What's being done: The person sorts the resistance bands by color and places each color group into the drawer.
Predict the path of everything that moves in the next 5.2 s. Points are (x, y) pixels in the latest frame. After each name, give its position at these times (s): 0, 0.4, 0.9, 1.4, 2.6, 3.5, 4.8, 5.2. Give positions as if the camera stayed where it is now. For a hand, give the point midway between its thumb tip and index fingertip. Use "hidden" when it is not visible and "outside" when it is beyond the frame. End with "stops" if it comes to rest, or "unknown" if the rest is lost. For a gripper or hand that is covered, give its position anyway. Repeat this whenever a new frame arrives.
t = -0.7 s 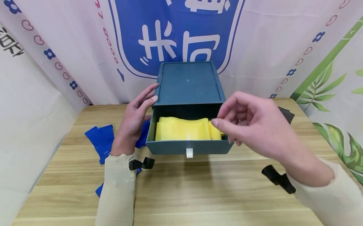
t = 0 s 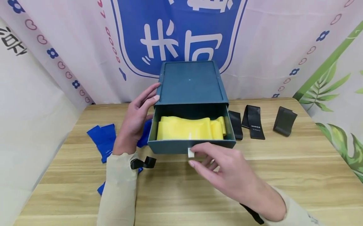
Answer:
teal top drawer with white pull tab: (191, 134) (191, 128) (191, 117) (190, 113) stops
teal middle drawer with white pull tab: hidden hidden (184, 130) (184, 130) (191, 132) (193, 145) stops
right hand: (187, 160) (186, 146) (184, 125) (186, 121) (186, 140) (189, 167) (187, 170) (194, 172)

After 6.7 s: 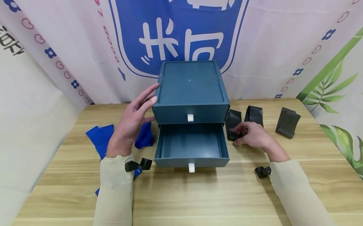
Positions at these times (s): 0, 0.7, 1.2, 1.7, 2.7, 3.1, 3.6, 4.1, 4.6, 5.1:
black resistance band: (233, 125) (233, 122) (238, 125) (240, 126) (248, 124) (230, 122) (184, 127) (171, 131) (184, 142) (187, 145)
right hand: (228, 138) (233, 129) (239, 120) (246, 120) (259, 114) (236, 111) (186, 116) (172, 122) (188, 129) (200, 136)

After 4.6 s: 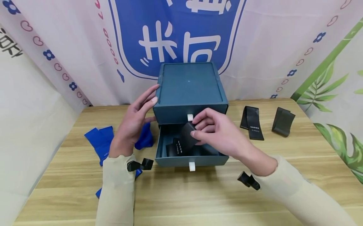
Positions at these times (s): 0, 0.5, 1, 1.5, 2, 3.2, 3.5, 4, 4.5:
black resistance band: (184, 141) (188, 144) (188, 146) (190, 146) (194, 145) stops
black resistance band: (252, 122) (252, 122) (252, 122) (252, 122) (252, 122) (251, 125) (248, 129) stops
right hand: (188, 129) (200, 135) (201, 138) (204, 138) (234, 120) (245, 111) (243, 115) (246, 114) (248, 114)

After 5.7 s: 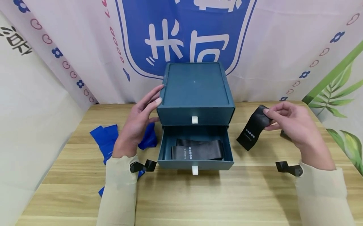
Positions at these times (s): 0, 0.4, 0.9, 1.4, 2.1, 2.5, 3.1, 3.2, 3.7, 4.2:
black resistance band: (254, 127) (256, 125) (253, 125) (217, 131) (189, 134) (188, 130) (180, 138) (182, 142) (191, 148) (193, 150)
right hand: (260, 113) (263, 110) (266, 108) (225, 113) (196, 114) (190, 116) (183, 129) (187, 132) (206, 141) (210, 141)

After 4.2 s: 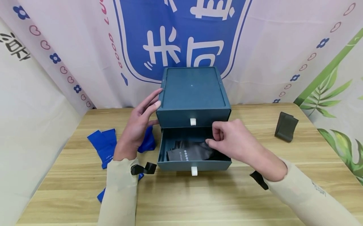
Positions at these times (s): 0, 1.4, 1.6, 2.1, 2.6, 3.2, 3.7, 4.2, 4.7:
black resistance band: (286, 127) (286, 127) (286, 127) (289, 122) (290, 121) (292, 120) (288, 118) (284, 118) (275, 120)
right hand: (208, 141) (273, 133) (274, 135) (276, 134) (275, 130) (283, 121) (285, 114) (280, 111) (275, 111)

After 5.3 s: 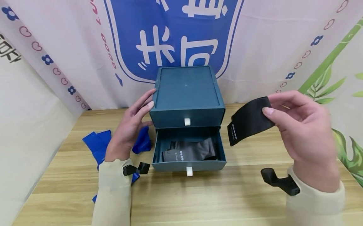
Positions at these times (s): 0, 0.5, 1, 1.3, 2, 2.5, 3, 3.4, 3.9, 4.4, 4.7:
black resistance band: (250, 120) (217, 126) (185, 131) (175, 131) (167, 136) (175, 140) (184, 146) (185, 147) (186, 147) (187, 147) (188, 149)
right hand: (261, 106) (222, 109) (188, 117) (177, 118) (167, 125) (180, 128) (194, 133) (195, 136) (196, 137) (199, 137) (209, 136)

